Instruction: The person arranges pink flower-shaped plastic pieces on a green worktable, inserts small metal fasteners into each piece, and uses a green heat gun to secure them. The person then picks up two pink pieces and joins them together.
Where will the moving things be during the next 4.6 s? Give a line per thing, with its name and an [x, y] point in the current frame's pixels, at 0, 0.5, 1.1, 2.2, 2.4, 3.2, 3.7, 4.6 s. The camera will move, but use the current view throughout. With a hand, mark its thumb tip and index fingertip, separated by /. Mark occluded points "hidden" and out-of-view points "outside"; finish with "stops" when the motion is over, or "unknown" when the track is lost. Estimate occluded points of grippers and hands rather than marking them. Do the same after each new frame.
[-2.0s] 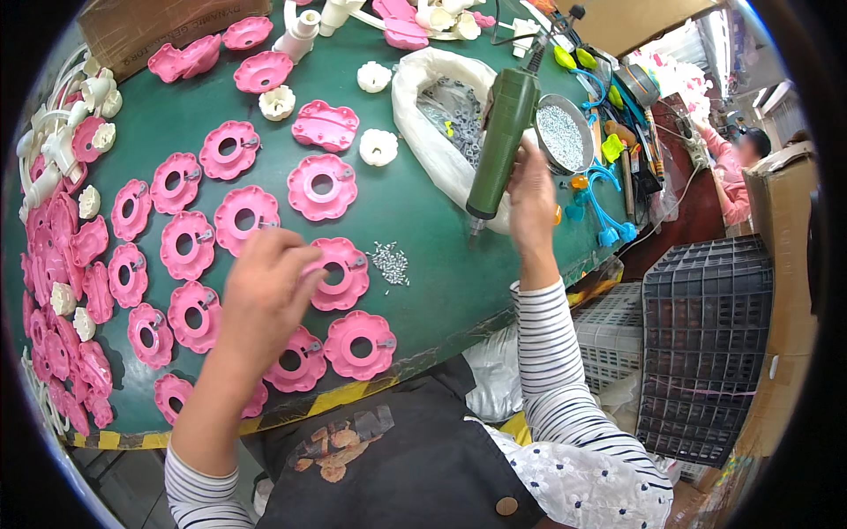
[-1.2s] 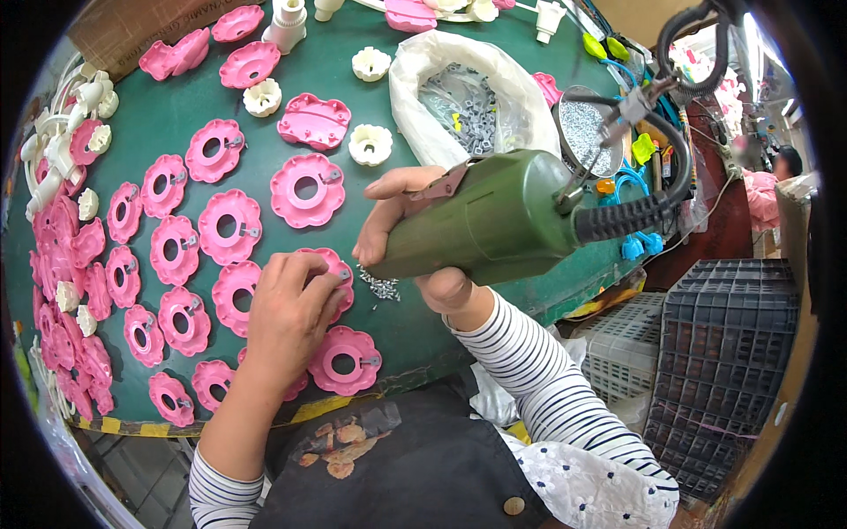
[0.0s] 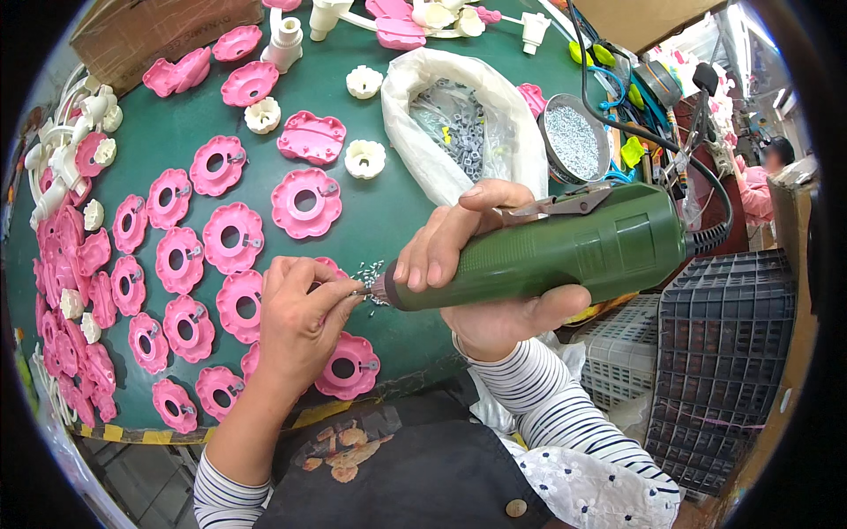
green electric screwdriver: [543, 253] [506, 282] [438, 282] [510, 371] [519, 361] [481, 389] [482, 414] [399, 433]
left hand: [353, 302]/[354, 286] [338, 306]/[335, 296] [336, 299]/[333, 286] [340, 354]/[338, 340] [345, 370]/[343, 355] [360, 371]/[363, 361] [337, 374]/[338, 362] [298, 381]/[295, 366]
right hand: [614, 312]/[467, 180] [523, 380]/[375, 216] [387, 362]/[332, 235] [554, 445]/[399, 312] [594, 417]/[446, 301] [455, 469]/[388, 361] [503, 490]/[344, 366] [422, 508]/[275, 356]

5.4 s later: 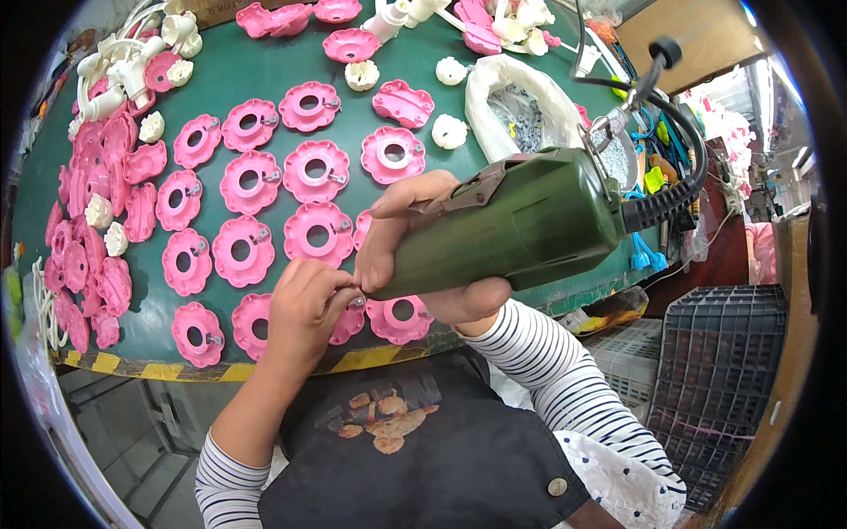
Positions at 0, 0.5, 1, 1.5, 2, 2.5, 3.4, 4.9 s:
green electric screwdriver: [496, 227] [423, 175] [563, 188] [540, 200] [589, 195] [594, 186] [594, 166] [523, 85]
left hand: [356, 296]/[343, 284] [342, 249]/[335, 235] [350, 245]/[351, 228] [397, 254]/[401, 240] [421, 261]/[418, 245] [419, 245]/[421, 233] [414, 228]/[421, 216] [402, 170]/[400, 155]
right hand: [507, 307]/[371, 196] [366, 254]/[341, 166] [586, 231]/[476, 151] [550, 233]/[468, 170] [641, 233]/[545, 148] [636, 236]/[526, 141] [643, 224]/[534, 120] [510, 106]/[459, 63]

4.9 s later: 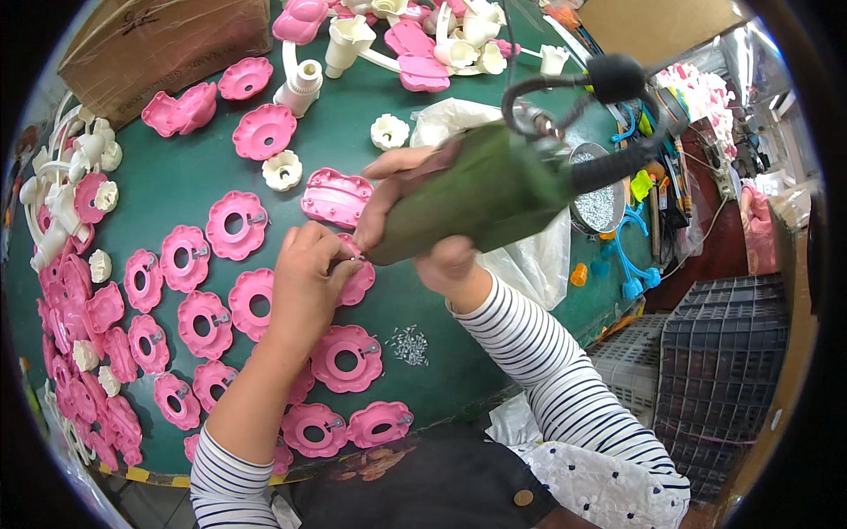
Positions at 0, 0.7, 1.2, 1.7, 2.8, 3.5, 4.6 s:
green electric screwdriver: [470, 193] [338, 220] [332, 264] [331, 159] [309, 122] [185, 164] [493, 243]
left hand: [353, 268]/[346, 254] [270, 292]/[261, 284] [284, 315]/[275, 312] [279, 273]/[259, 263] [261, 224]/[254, 212] [213, 261]/[201, 250] [202, 250]/[195, 241]
right hand: [448, 260]/[382, 159] [291, 335]/[235, 201] [275, 358]/[254, 290] [313, 239]/[244, 148] [279, 170]/[260, 119] [137, 257]/[151, 169] [583, 307]/[354, 193]

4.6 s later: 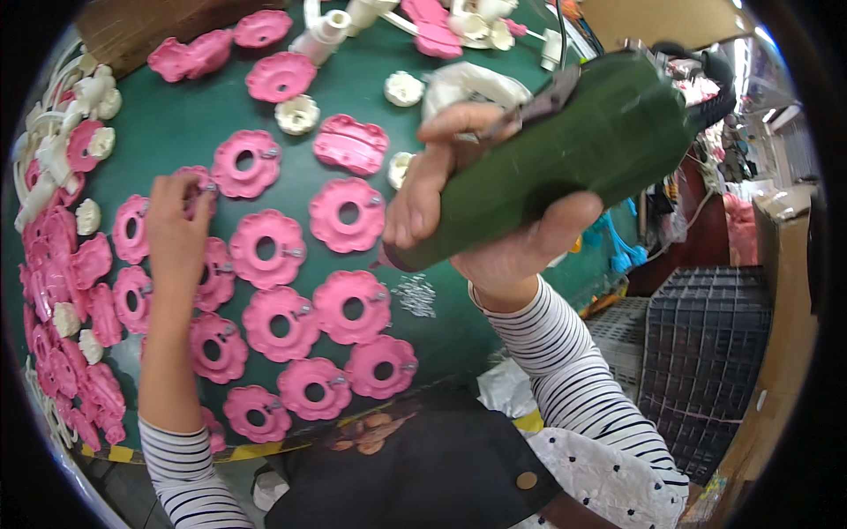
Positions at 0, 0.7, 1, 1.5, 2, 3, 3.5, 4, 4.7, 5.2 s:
green electric screwdriver: [549, 159] [585, 255] [595, 263] [583, 287] [443, 359] [250, 322] [318, 443] [343, 432] [301, 442] [255, 475]
left hand: [205, 195]/[198, 186] [391, 305]/[392, 282] [406, 308]/[404, 294] [384, 315]/[384, 302] [298, 347]/[288, 338] [233, 338]/[222, 319] [267, 395]/[252, 376] [288, 409]/[274, 400] [275, 398]/[258, 396] [238, 429]/[224, 425]
right hand: [624, 213]/[410, 116] [618, 301]/[505, 203] [642, 308]/[538, 206] [621, 346]/[479, 223] [442, 475]/[273, 287] [246, 409]/[189, 299] [408, 515]/[209, 378] [353, 501]/[249, 413] [340, 518]/[204, 360] outside/[171, 435]

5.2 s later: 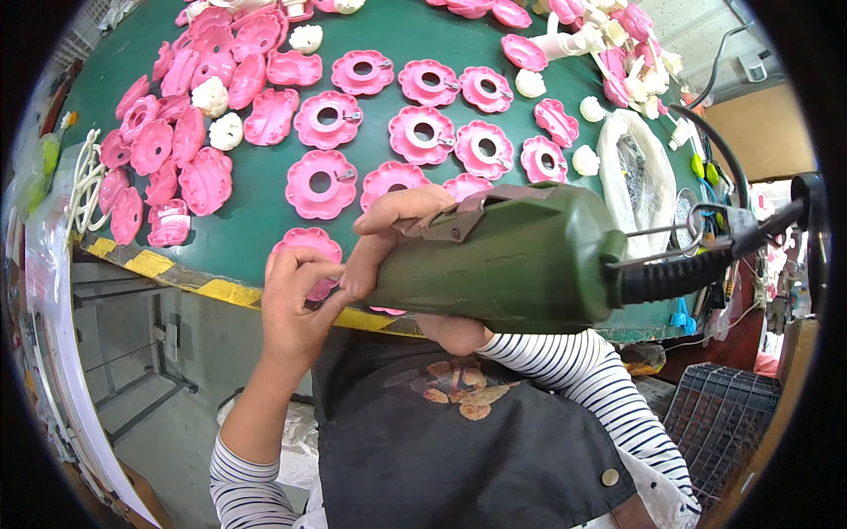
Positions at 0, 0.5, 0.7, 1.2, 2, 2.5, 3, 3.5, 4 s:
green electric screwdriver: [492, 261] [404, 248] [397, 241] [691, 245] [671, 252] [688, 264] [654, 253] [679, 253] [601, 150]
left hand: [344, 293]/[341, 278] [326, 287]/[314, 280] [329, 287]/[316, 280] [316, 198]/[316, 172] [497, 255]/[511, 242] [545, 259]/[549, 250] [519, 261]/[527, 250] [507, 257]/[515, 246] [385, 224]/[393, 203]
right hand: [469, 371]/[362, 210] [339, 353]/[306, 249] [347, 326]/[315, 220] [718, 280]/[661, 183] [686, 280]/[639, 205] [709, 298]/[672, 213] [661, 277]/[616, 210] [702, 299]/[639, 194] [637, 209]/[470, 84]

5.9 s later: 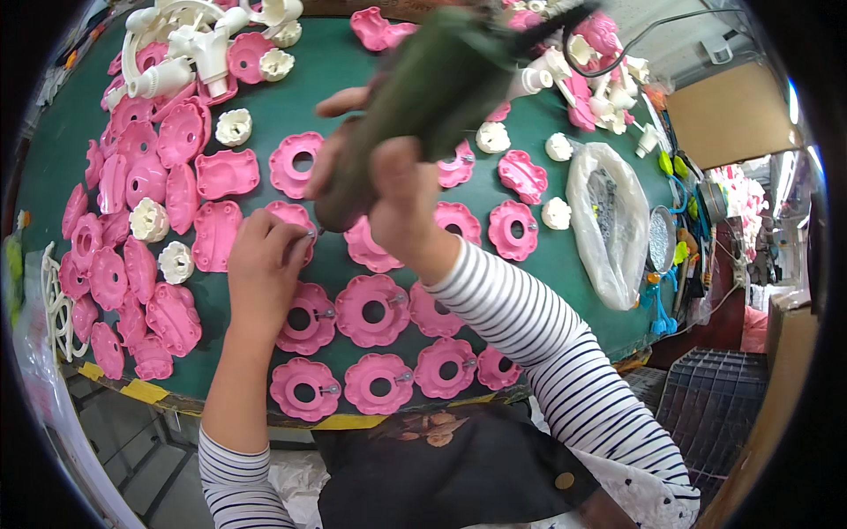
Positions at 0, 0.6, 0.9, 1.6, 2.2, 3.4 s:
green electric screwdriver: [413, 112] [644, 272] [628, 278] [643, 281] [664, 303] [611, 251]
left hand: [305, 243]/[298, 234] [392, 270]/[398, 253] [490, 313]/[503, 299] [490, 309]/[499, 295] [496, 320]/[505, 298] [386, 293]/[388, 277]
right hand: [402, 174]/[334, 112] [649, 310]/[596, 229] [630, 315]/[583, 235] [641, 313]/[601, 234] [675, 341]/[615, 256] [660, 329]/[519, 177]

